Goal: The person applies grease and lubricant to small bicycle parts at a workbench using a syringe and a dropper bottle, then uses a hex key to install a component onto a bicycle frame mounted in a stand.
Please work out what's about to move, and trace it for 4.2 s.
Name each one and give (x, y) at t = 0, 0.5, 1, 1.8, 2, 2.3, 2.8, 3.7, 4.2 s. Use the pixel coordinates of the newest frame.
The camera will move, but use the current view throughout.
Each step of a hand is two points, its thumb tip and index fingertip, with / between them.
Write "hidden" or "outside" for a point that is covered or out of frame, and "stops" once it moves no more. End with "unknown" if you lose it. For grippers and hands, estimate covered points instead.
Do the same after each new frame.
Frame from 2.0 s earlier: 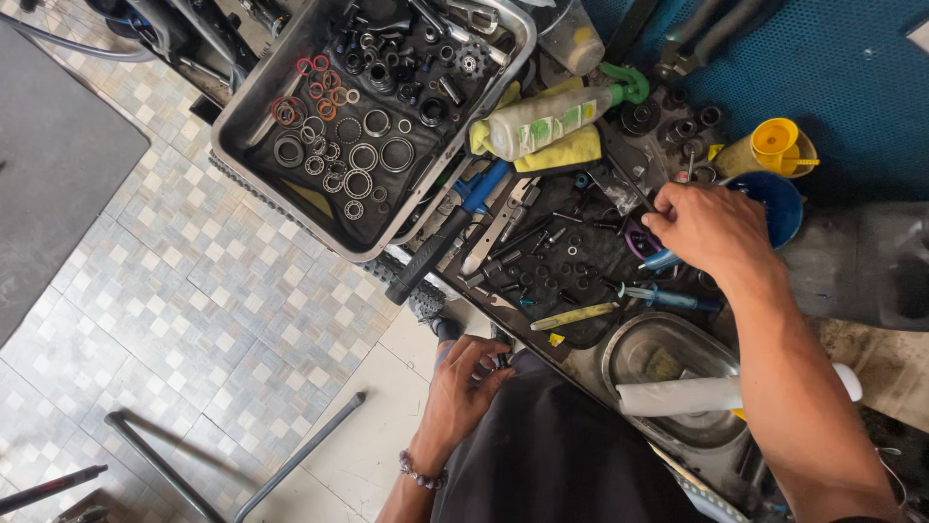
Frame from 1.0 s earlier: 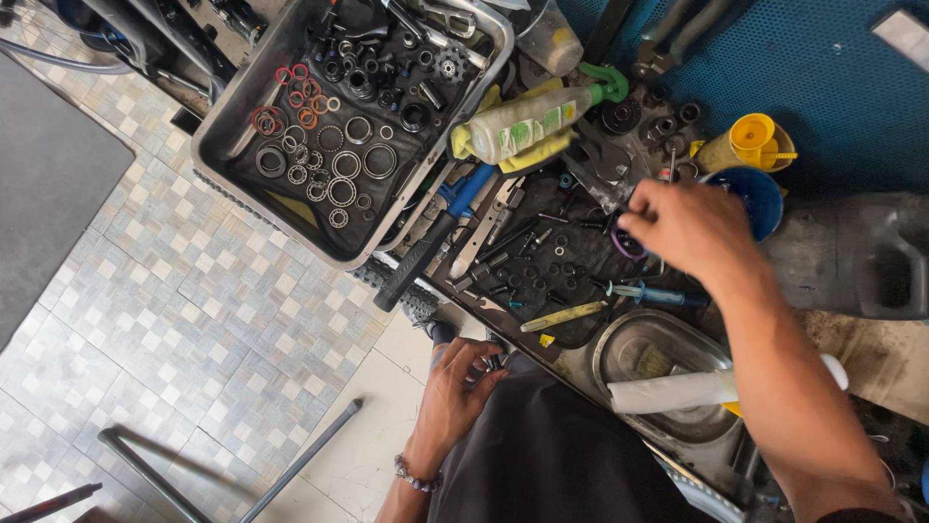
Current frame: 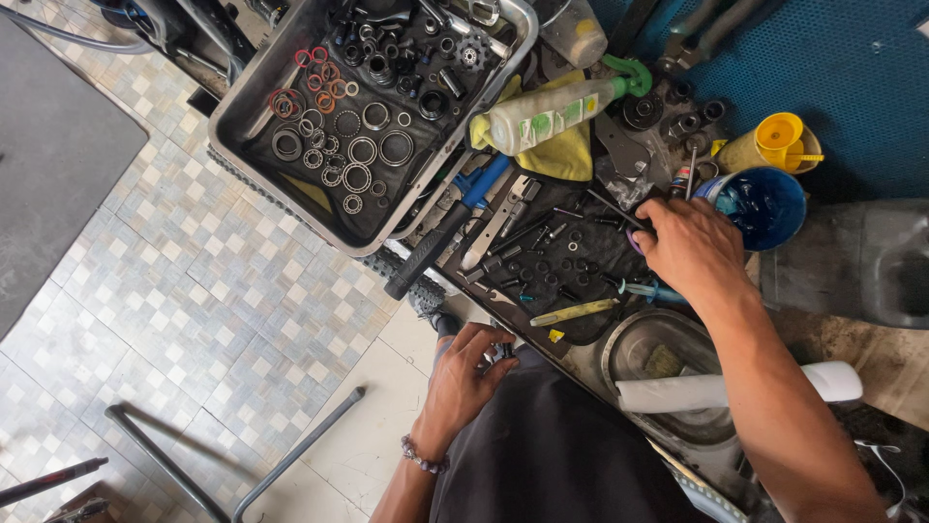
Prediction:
short black pivot bolt: (499, 353) (500, 349) (496, 351) (490, 354) (486, 355) (484, 354) (487, 352) (509, 345) (521, 336)
thin black rod tool: (617, 211) (601, 221) hidden hidden hidden hidden hidden hidden hidden
left hand: (517, 363)/(511, 340) (515, 362)/(509, 339) (513, 362)/(506, 342) (508, 364)/(499, 345) (504, 363)/(496, 344) (502, 365)/(495, 344) (503, 362)/(497, 343) (521, 356)/(517, 334) (529, 350)/(523, 326)
right hand: (636, 240)/(647, 215) (619, 258)/(624, 245) (608, 233)/(617, 215) (560, 305)/(565, 287) (544, 307)/(547, 285) (516, 298)/(510, 275) (556, 296)/(559, 279) (560, 306)/(556, 286) (555, 318)/(555, 295)

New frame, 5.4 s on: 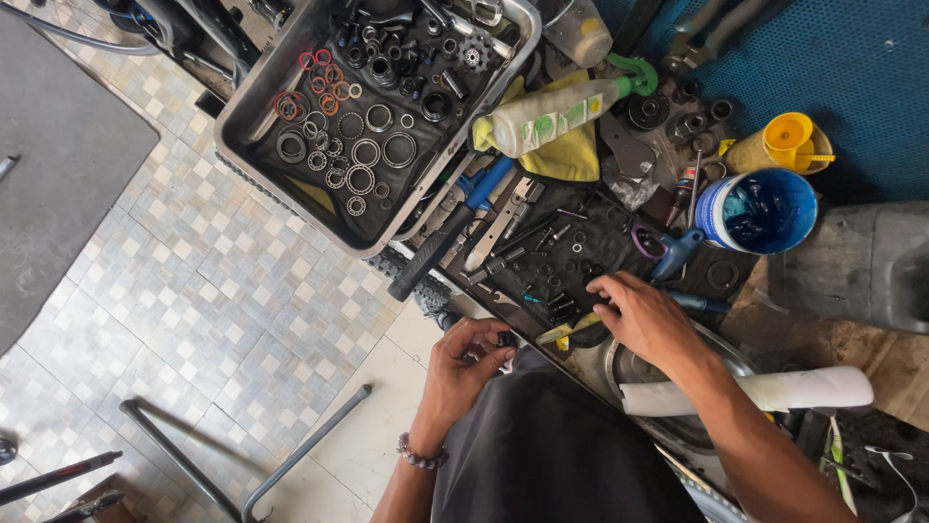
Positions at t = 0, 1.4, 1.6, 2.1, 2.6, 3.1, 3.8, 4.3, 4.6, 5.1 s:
short black pivot bolt: (505, 338) (501, 339) (504, 338) (512, 337) (498, 328) (493, 330) (491, 328) (495, 326) (493, 315) (490, 309)
spray bottle with green trigger: (560, 113) (560, 113) (560, 113) (560, 113) (560, 90) (553, 101) (566, 98) stops
yellow cloth: (562, 153) (562, 153) (562, 153) (562, 153) (519, 131) (515, 149) (524, 149) stops
left hand: (511, 353)/(506, 329) (509, 353)/(501, 328) (510, 352)/(504, 327) (522, 347)/(516, 324) (514, 342)/(507, 315) (508, 341)/(499, 317) (503, 339)/(497, 315) (510, 338)/(503, 312) (505, 326)/(500, 304) (501, 315)/(500, 293)
right hand: (597, 310)/(594, 289) (578, 327)/(593, 314) (566, 324)/(586, 318) (573, 212)/(587, 167) (600, 93)/(610, 83) (588, 103)/(594, 77) (557, 242)/(555, 231) (555, 268)/(554, 254) (561, 241)/(565, 224) (566, 172)/(564, 163)

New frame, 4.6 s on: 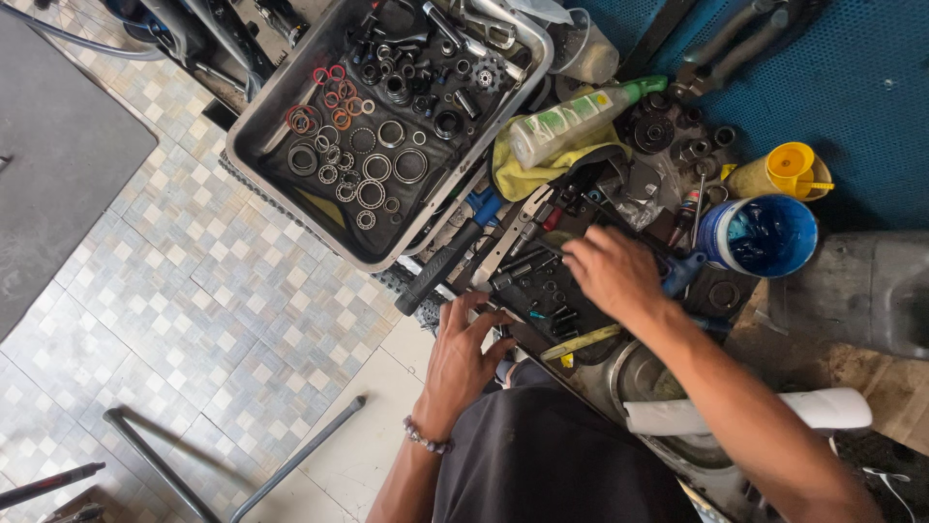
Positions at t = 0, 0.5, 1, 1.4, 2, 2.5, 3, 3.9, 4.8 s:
blue grease syringe: (703, 327) (703, 327) (703, 327) (703, 327) (703, 327) (703, 327) (703, 327) (682, 316) (806, 350)
short black pivot bolt: (501, 333) (498, 327) (495, 321) (493, 317) (489, 313) (517, 303) (540, 343) (527, 342) (562, 377)
black pivot bolt with silver end: hidden hidden hidden hidden (535, 279) (563, 290) (557, 338) (535, 338) (574, 367)
left hand: (513, 344)/(508, 322) (507, 332)/(506, 310) (516, 336)/(516, 314) (501, 329)/(501, 304) (496, 327)/(488, 303) (514, 317)/(511, 291) (552, 355)/(540, 327) (533, 359)/(520, 333) (572, 387)/(554, 361)
right hand: (567, 260)/(571, 243) (574, 193)/(572, 184) (558, 187)/(560, 176) (585, 197)/(589, 168) (538, 290)/(533, 273) (570, 306)/(562, 286) (569, 338)/(550, 325) (684, 277)/(685, 257) outside/(868, 350)

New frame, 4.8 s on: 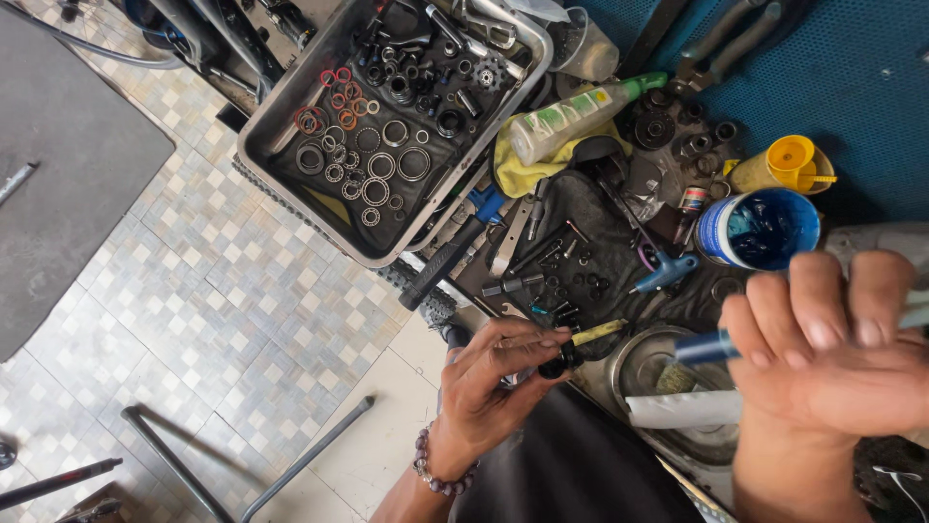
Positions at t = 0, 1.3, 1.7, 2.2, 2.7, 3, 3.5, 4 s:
blue grease syringe: (791, 331) (694, 364) (697, 362) (659, 396) (717, 340) (671, 286) (705, 316) (730, 329)
short black pivot bolt: (556, 363) (562, 376) (561, 374) (561, 365) (553, 358) (483, 341) (483, 334) (511, 330)
black pivot bolt with silver end: (568, 353) (576, 365) (575, 362) (570, 355) (566, 349) (495, 334) (496, 328) (523, 324)
left hand: (566, 374)/(548, 347) (578, 389)/(556, 362) (575, 382)/(557, 358) (578, 379)/(561, 348) (568, 373)/(548, 343) (493, 352)/(477, 328) (493, 350)/(476, 323) (521, 343)/(511, 318)
right hand: outside/(858, 334) (891, 334)/(778, 376) (902, 333)/(782, 377) (840, 396)/(742, 425) (894, 335)/(760, 338) (655, 294)/(663, 263) (672, 306)/(676, 296) (706, 262)/(689, 233)

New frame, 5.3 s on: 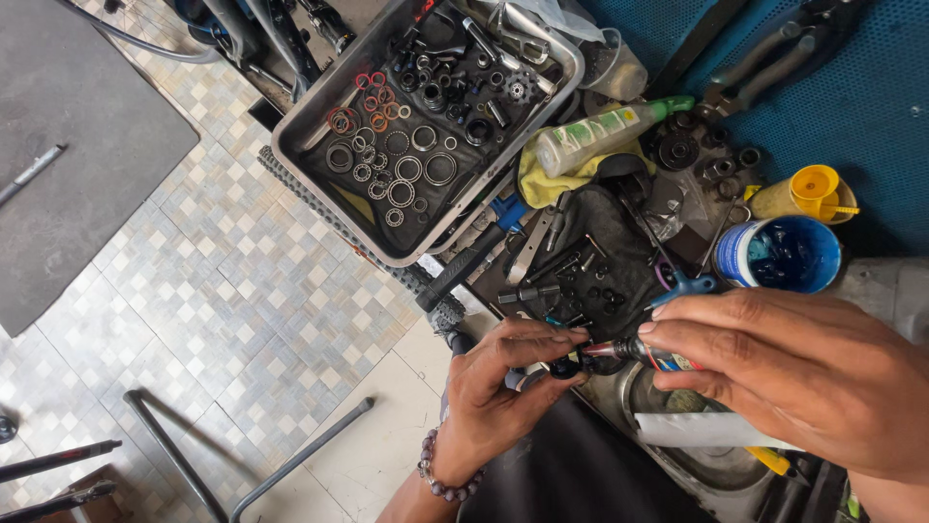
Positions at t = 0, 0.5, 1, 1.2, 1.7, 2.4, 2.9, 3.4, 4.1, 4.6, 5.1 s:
small dropper bottle with red nozzle: (656, 353) (662, 352) (665, 362) (645, 370) (648, 367) (801, 327) hidden hidden hidden hidden hidden
short black pivot bolt: (563, 366) (563, 366) (567, 363) (568, 365) (567, 366) (498, 350) (490, 356) (297, 446) outside outside outside
black pivot bolt with silver end: (582, 359) (584, 357) (584, 355) (585, 354) (548, 350) (510, 346) (506, 355) (287, 449) outside outside outside
left hand: (581, 378)/(561, 348) (582, 378)/(562, 345) (584, 380)/(566, 343) (584, 379)/(566, 345) (587, 380)/(566, 346) (505, 365)/(492, 340) (499, 372)/(488, 342) (311, 453)/(296, 434) outside outside outside
right hand: (671, 379)/(656, 322) (666, 382)/(658, 324) (718, 391)/(683, 330) (664, 410)/(648, 352) (663, 404)/(646, 342) (776, 335)/(793, 310) (674, 334)/(710, 299) (306, 483)/(258, 473) outside outside outside

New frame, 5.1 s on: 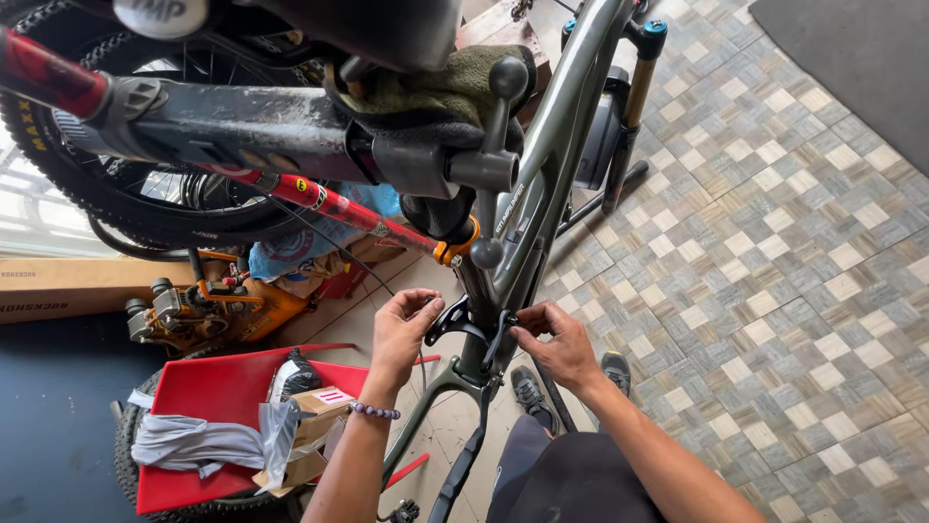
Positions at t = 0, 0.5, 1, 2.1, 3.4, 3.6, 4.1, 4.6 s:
short black pivot bolt: (433, 302) (462, 296) (454, 298) (449, 299) (446, 297) stops
left hand: (437, 304)/(434, 297) (460, 299)/(457, 296) (459, 297)/(456, 292) (458, 295)/(453, 290) stops

